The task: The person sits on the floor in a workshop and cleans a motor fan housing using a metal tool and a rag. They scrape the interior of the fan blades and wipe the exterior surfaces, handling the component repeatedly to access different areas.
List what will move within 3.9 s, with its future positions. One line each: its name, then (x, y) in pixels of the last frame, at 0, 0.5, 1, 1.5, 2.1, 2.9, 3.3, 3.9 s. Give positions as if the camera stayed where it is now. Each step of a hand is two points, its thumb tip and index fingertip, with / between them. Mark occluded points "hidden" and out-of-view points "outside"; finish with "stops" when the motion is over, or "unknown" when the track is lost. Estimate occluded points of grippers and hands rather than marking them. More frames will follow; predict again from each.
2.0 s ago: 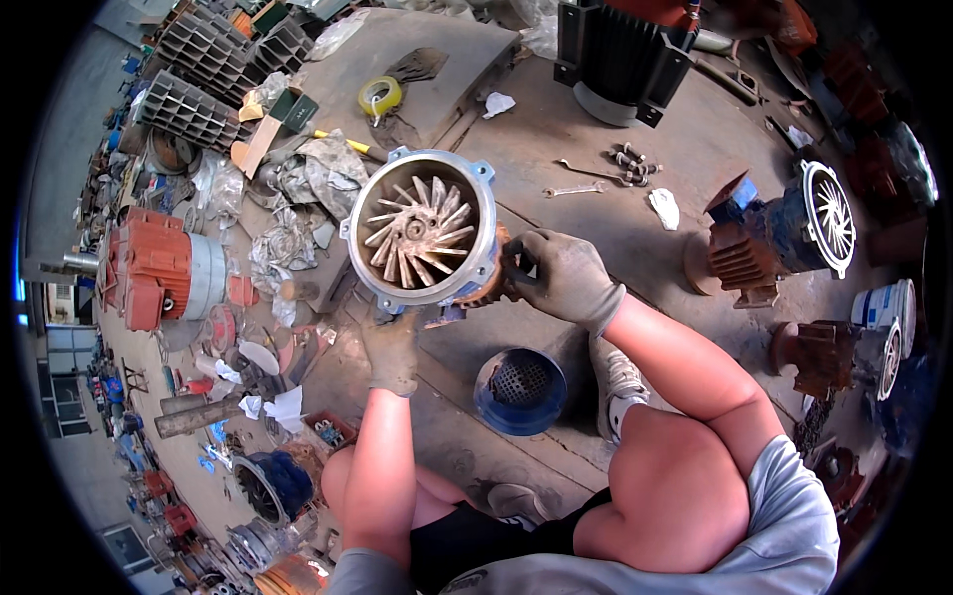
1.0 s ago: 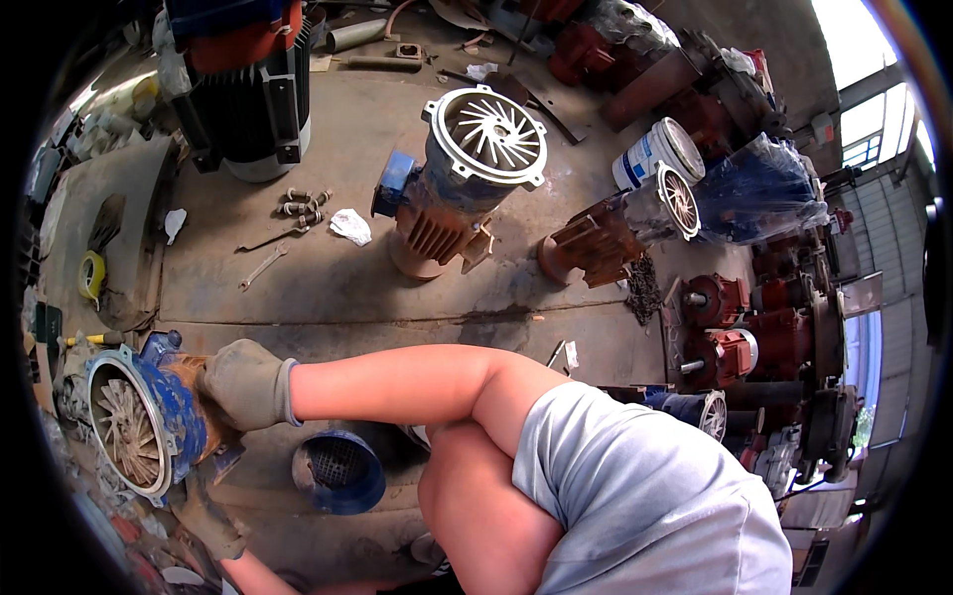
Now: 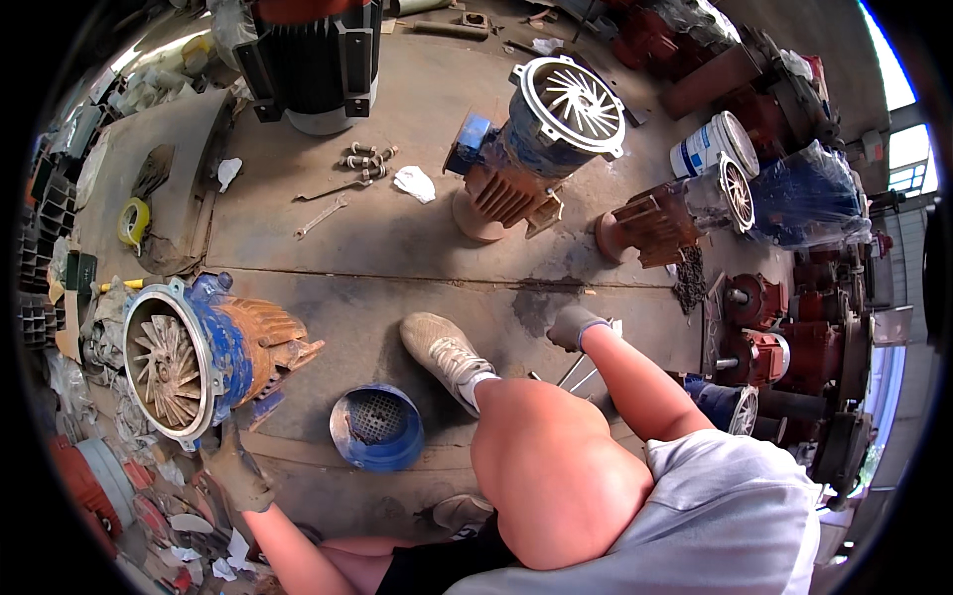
blue and rusty motor with open fan housing: (205, 357) (210, 352) (224, 331) (211, 409) (211, 409) (211, 409) (211, 409) (198, 438)
metal T-handle wrench: (584, 364) (590, 343) (614, 320) hidden (97, 461) (111, 469) (123, 472) (107, 478)
left hand: (225, 418)/(210, 404) (228, 417)/(213, 403) (237, 403)/(221, 389) (168, 550)/(105, 511) (168, 414)/(143, 396) (177, 410)/(155, 403) (182, 399)/(157, 401) (173, 420)/(145, 409)
right hand: (550, 331)/(560, 335) (567, 358)/(572, 361) (591, 305)/(561, 304) unknown

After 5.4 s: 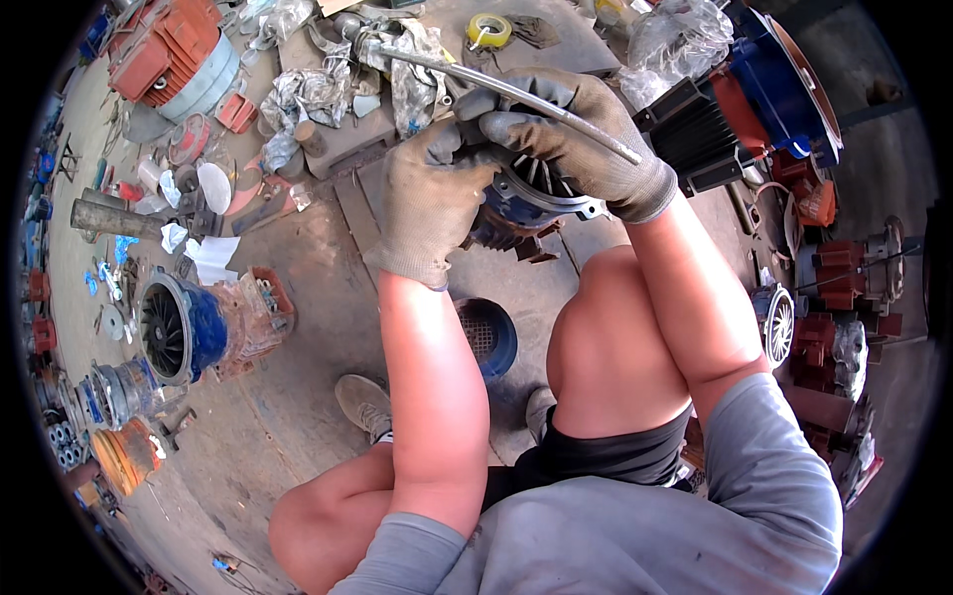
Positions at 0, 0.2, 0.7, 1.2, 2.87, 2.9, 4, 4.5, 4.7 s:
blue and rusty motor with open fan housing: (524, 201) (524, 196) (544, 179) (544, 179) (564, 154) (560, 154) (536, 167) (544, 164) (535, 164)
metal T-handle wrench: (503, 95) (500, 106) (558, 124) (507, 98) (768, 69) (779, 88) (655, 204) (599, 213) (617, 189)
left hand: (491, 158)/(483, 124) (499, 162)/(486, 133) (522, 157)/(505, 137) (506, 143)/(497, 125) (555, 150)/(490, 130) (552, 149)/(494, 127) (537, 119)/(521, 92) (542, 123)/(522, 89) (541, 128)/(506, 82)
right hand: (482, 139)/(467, 106) (491, 138)/(477, 87) (523, 108)/(478, 93) (480, 69)/(499, 78) (836, 58)/(825, 50) (845, 81)/(834, 71) (662, 191)/(618, 192) (654, 197)/(613, 196) (634, 193)/(631, 192)

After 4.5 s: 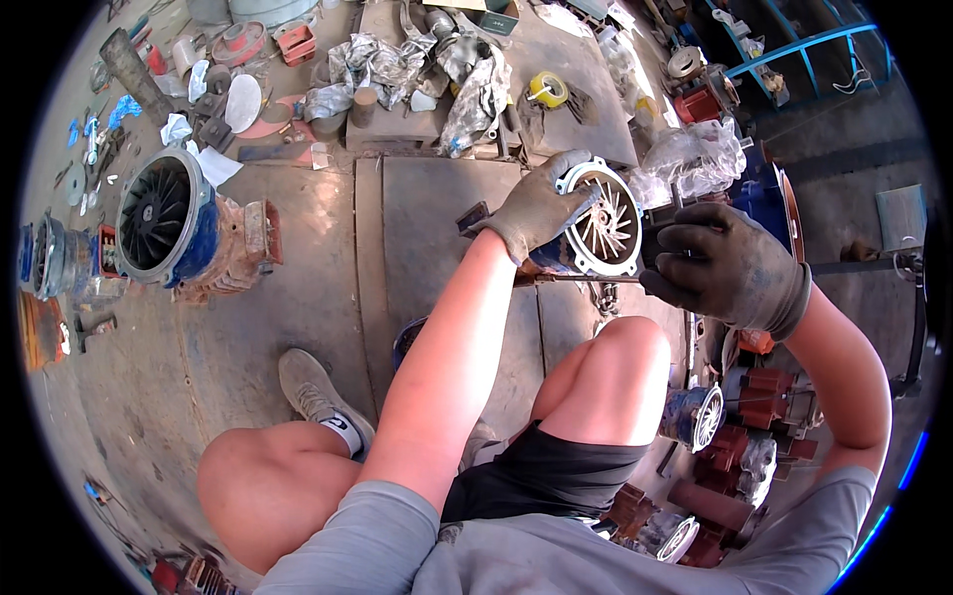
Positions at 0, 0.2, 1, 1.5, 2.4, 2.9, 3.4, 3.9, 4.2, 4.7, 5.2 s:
blue and rusty motor with open fan housing: (588, 226) (587, 223) (589, 191) (589, 191) (589, 191) (589, 191) (589, 191) (589, 191) (582, 218) (593, 218) (576, 226)
metal T-handle wrench: (633, 278) (650, 265) (681, 272) (680, 268) (676, 270) (674, 270) (654, 285) (629, 263) (626, 223) (755, 297) (726, 286)
left hand: (593, 193)/(586, 159) (594, 197)/(584, 150) (632, 291)/(630, 248) (624, 285)/(627, 263) (632, 291)/(627, 262) (622, 285)/(621, 261) (630, 278)/(642, 250) (609, 197)/(567, 140) (586, 201)/(521, 165) (578, 194)/(528, 167) (578, 180)/(579, 163)
right hand: (674, 279)/(649, 269) (664, 272)/(657, 271) (704, 251)/(699, 191) (687, 248)/(682, 228) (688, 260)/(668, 237) (676, 253)/(650, 213) (639, 289)/(657, 236) (630, 266)/(617, 214) (625, 254)/(621, 273) (771, 289)/(764, 298) (744, 300)/(732, 292)

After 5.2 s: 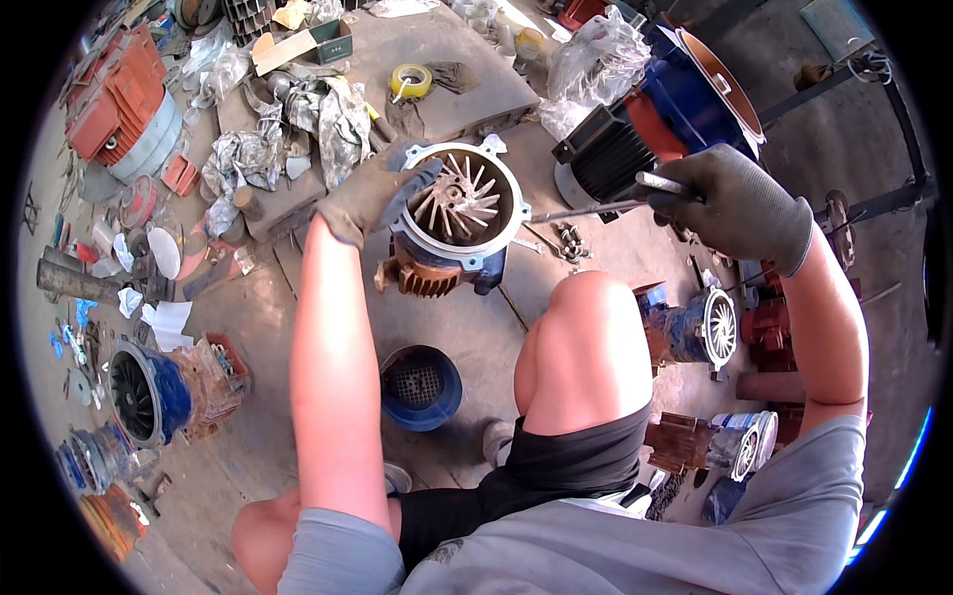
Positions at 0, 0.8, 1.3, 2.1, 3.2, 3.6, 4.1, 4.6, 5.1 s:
blue and rusty motor with open fan housing: (454, 216) (477, 225) (482, 219) (447, 227) stops
metal T-handle wrench: (640, 199) (603, 242) (619, 245) (600, 221) (633, 202) (620, 207) (620, 210) (607, 202) (633, 237)
left hand: (429, 171)/(430, 150) (468, 208)/(464, 162) (472, 201)/(442, 152) (545, 246)/(548, 222) (580, 238)/(574, 220) (572, 231)/(567, 217) (574, 227)/(567, 215) (580, 220)/(573, 210) (624, 226)/(623, 218)
right hand: (670, 205)/(653, 200) (613, 229)/(578, 223) (599, 240)/(583, 234) (598, 182)/(600, 211) (609, 183)/(607, 168) (611, 226)/(601, 178) (640, 223)/(594, 179) (608, 200)/(614, 195) (649, 229)/(611, 192)

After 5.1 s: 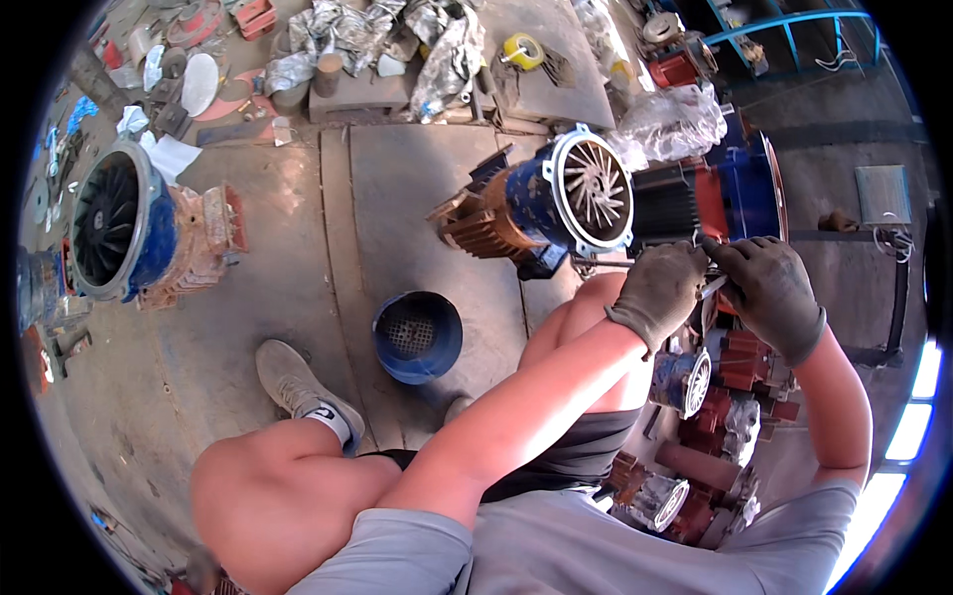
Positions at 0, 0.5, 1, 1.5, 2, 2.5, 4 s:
blue and rusty motor with open fan housing: (548, 201) (548, 201) (548, 201) (548, 201) (576, 202) (547, 199) (544, 197)
metal T-handle wrench: (706, 283) (696, 295) (692, 283) (681, 270) (667, 255) (656, 232) (656, 234)
left hand: (696, 272)/(697, 265) (686, 268)/(690, 239) (686, 264)/(688, 229) (659, 260)/(659, 223) (569, 260)/(595, 162) (536, 239)/(577, 156) (541, 250)/(559, 149)
right hand: (725, 282)/(714, 244) (709, 289)/(704, 263) (706, 277)/(702, 254) (708, 274)/(682, 255) (671, 277)/(657, 260) (662, 258)/(631, 283) (663, 260)/(662, 261)

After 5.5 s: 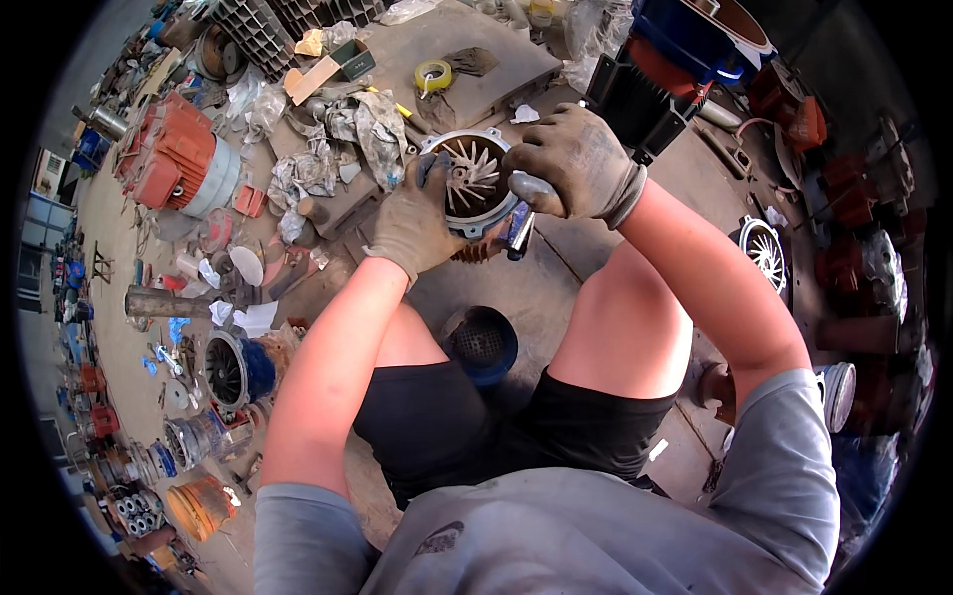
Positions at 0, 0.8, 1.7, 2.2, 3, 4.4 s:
metal T-handle wrench: (529, 187) (492, 199) (585, 152) (563, 182) (489, 158) (533, 149)
left hand: (479, 229)/(433, 160) (471, 237)/(438, 160) (500, 221)/(435, 161) (467, 174)/(422, 162) (473, 173)/(445, 143) (480, 161)/(440, 143)
right hand: (513, 189)/(521, 169) (488, 225)/(534, 223) (569, 156)/(585, 216) (552, 190)/(571, 233) (482, 183)/(526, 202) (525, 142)/(534, 122)

